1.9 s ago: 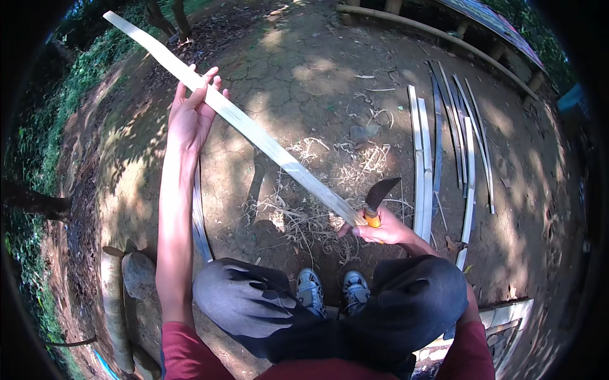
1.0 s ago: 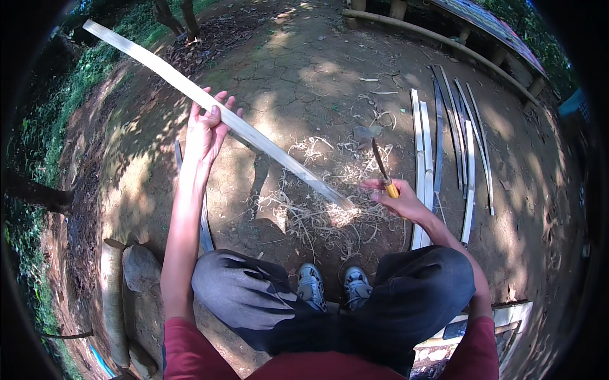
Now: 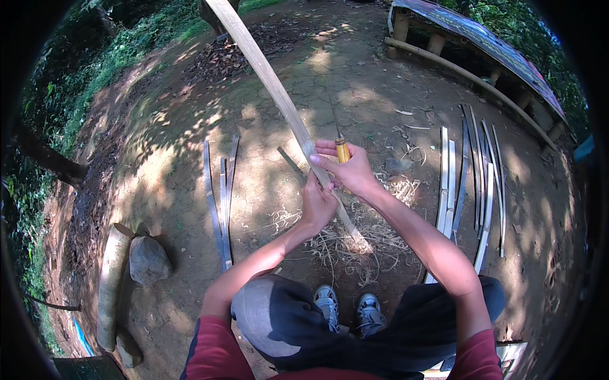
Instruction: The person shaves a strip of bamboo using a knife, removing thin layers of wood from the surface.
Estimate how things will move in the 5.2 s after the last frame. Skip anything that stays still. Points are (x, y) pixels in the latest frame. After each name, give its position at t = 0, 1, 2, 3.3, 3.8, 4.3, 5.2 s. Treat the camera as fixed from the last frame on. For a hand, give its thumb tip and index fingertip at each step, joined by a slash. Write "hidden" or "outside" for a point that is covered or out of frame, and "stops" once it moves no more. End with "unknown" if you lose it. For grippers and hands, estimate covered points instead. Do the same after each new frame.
long bamboo strip: (285, 106) (243, 115) (226, 133) (208, 132) (213, 130) (268, 172) (289, 187)
knife with yellow handle: (340, 139) (324, 155) (353, 190) (346, 199) (339, 202) (332, 209) (320, 218)
left hand: (329, 183)/(323, 166) (188, 16)/(199, 44) (100, 54)/(127, 82) (156, 95)/(168, 48) (163, 114)/(174, 56) (209, 151)/(196, 154) (237, 179)/(217, 182)
right hand: (314, 158)/(318, 147) (299, 171)/(305, 156) (350, 200)/(351, 207) (346, 216)/(348, 216) (336, 222)/(335, 223) (338, 229)/(343, 229) (325, 237)/(331, 230)

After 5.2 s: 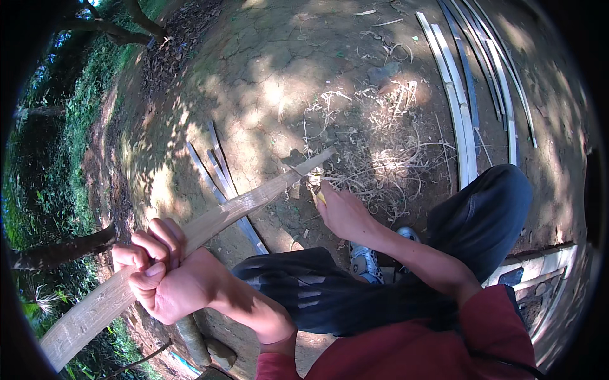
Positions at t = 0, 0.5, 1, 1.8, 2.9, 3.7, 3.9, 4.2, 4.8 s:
long bamboo strip: (214, 221) (220, 218) (223, 226) (214, 237) (206, 235) (223, 233) (226, 235) (214, 239) (209, 237)
knife with yellow handle: (308, 182) (300, 186) (305, 183) (302, 186) (280, 209) (303, 188) (296, 195) (297, 192) (306, 186)
left hand: (151, 266)/(146, 270) (156, 269)/(147, 270) (172, 275)/(158, 275) (173, 287)/(160, 287) (123, 328)/(139, 276) (138, 341)/(163, 287) (141, 345)/(168, 292) (136, 337)/(160, 284) (133, 335)/(160, 286)
right hand: (322, 202)/(327, 189) (315, 207)/(321, 192) (320, 204)/(325, 191) (315, 208)/(321, 195) (302, 233)/(306, 218) (318, 209)/(325, 197) (317, 210)/(325, 198) (312, 214)/(321, 204) (318, 208)/(325, 200)

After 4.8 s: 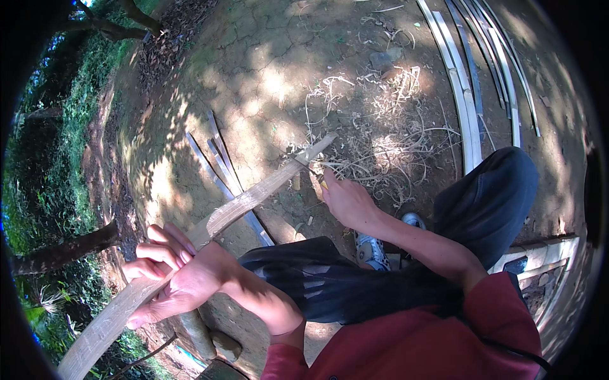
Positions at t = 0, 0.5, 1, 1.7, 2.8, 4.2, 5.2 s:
long bamboo strip: (213, 223) (221, 226) (239, 211) (223, 217) (228, 228) (224, 224) (228, 207)
knife with yellow handle: (312, 171) (333, 157) (319, 154) (317, 153) (313, 152) (305, 177) (314, 160)
left hand: (133, 332)/(161, 278) (136, 329)/(164, 268) (148, 342)/(175, 274) (136, 327)/(159, 267) (149, 342)/(174, 281) (145, 333)/(165, 272) (132, 313)/(155, 254)
right hand: (324, 194)/(332, 185) (344, 170)/(350, 163) (332, 176)/(338, 165) (327, 171)/(336, 162) (322, 171)/(327, 160) (320, 196)/(326, 184) (327, 180)/(332, 165)

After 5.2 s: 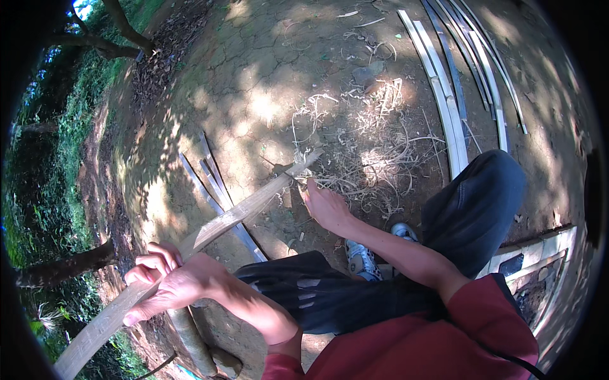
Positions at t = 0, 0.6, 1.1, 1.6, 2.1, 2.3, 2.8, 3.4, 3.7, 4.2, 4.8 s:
long bamboo strip: (209, 231) (202, 245) (205, 240) (203, 241) (206, 244) (202, 248) (202, 247) (208, 250) (211, 249) (206, 248) (203, 246)
knife with yellow handle: (295, 180) (289, 184) (297, 183) (287, 189) (305, 176) (284, 193) (312, 175) (316, 172) (316, 173) (307, 177) (312, 174)
left hand: (128, 328)/(147, 276) (131, 335)/(143, 287) (133, 335)/(150, 285) (129, 332)/(145, 282) (137, 333)/(153, 281) (138, 338)/(153, 288) (135, 336)/(150, 285) (143, 337)/(157, 285) (144, 343)/(158, 287) (144, 339)/(158, 286) (138, 335)/(154, 282)
right hand: (309, 198)/(313, 183) (301, 206)/(311, 194) (310, 199)/(313, 185) (302, 208)/(306, 198) (316, 195)/(318, 184) (299, 208)/(302, 197) (324, 188)/(329, 180) (322, 189)/(328, 181) (324, 187)/(329, 180) (316, 196)/(320, 187) (320, 186)/(324, 177)

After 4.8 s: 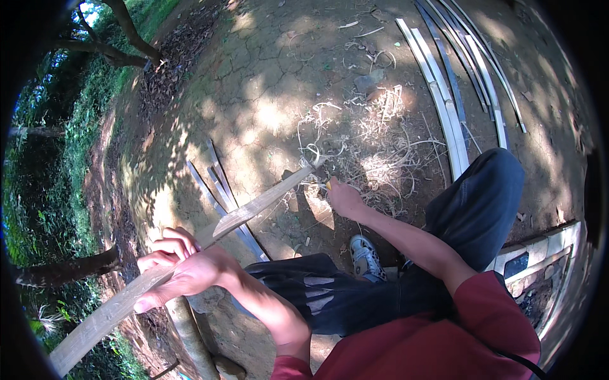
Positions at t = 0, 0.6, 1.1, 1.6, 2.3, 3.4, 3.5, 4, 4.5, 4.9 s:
long bamboo strip: (220, 228) (222, 225) (226, 218) (227, 212) (228, 211) (241, 208) (244, 208) (241, 208) (230, 214) (231, 222)
knife with yellow handle: (322, 179) (315, 175) (314, 180) (321, 181) (315, 174) (310, 169) (305, 172) (309, 173) (319, 175) (314, 182)
left hand: (145, 311)/(168, 261) (142, 309)/(169, 259) (144, 313)/(167, 255) (137, 313)/(165, 259) (135, 309)/(159, 256) (146, 324)/(180, 256) (149, 327)/(185, 257) (148, 325)/(176, 254) (144, 315)/(166, 257) (145, 326)/(168, 269)
right hand: (329, 190)/(333, 182) (322, 187)/(330, 180) (323, 194)/(328, 186) (327, 192)/(332, 185) (318, 187)/(322, 175) (318, 186)/(323, 178) (314, 192)/(319, 182) (315, 189)/(321, 179) (328, 190)/(332, 182) (322, 196)/(324, 187)

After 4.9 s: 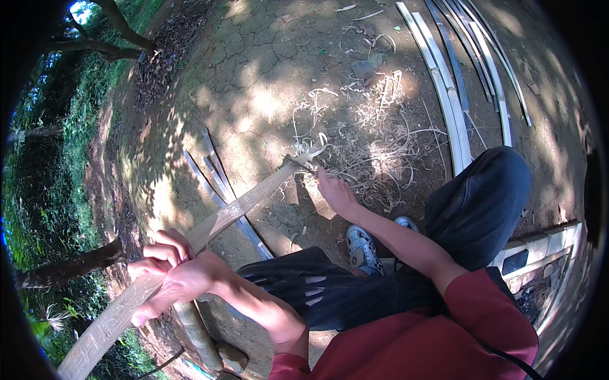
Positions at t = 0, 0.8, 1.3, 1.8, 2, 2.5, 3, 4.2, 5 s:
long bamboo strip: (215, 224) (208, 235) (206, 235) (204, 228) (208, 226) (201, 225) (204, 225) (197, 231) (199, 222)
knife with yellow handle: (310, 170) (316, 169) (317, 162) (315, 169) (303, 168) (321, 163) (296, 167) (313, 162) (310, 166)
left hand: (139, 328)/(158, 271) (143, 319)/(158, 268) (147, 324)/(163, 271) (139, 319)/(161, 268) (141, 315)/(160, 263) (132, 314)/(155, 267) (138, 315)/(155, 263) (135, 313)/(154, 265) (126, 300)/(150, 259)
right hand: (318, 185)/(321, 175) (326, 179)/(328, 172) (324, 174)/(329, 166) (324, 180)/(327, 173) (317, 181)/(321, 174) (329, 175)/(331, 168) (306, 182)/(311, 172) (316, 172)/(323, 165) (314, 178)/(320, 169)

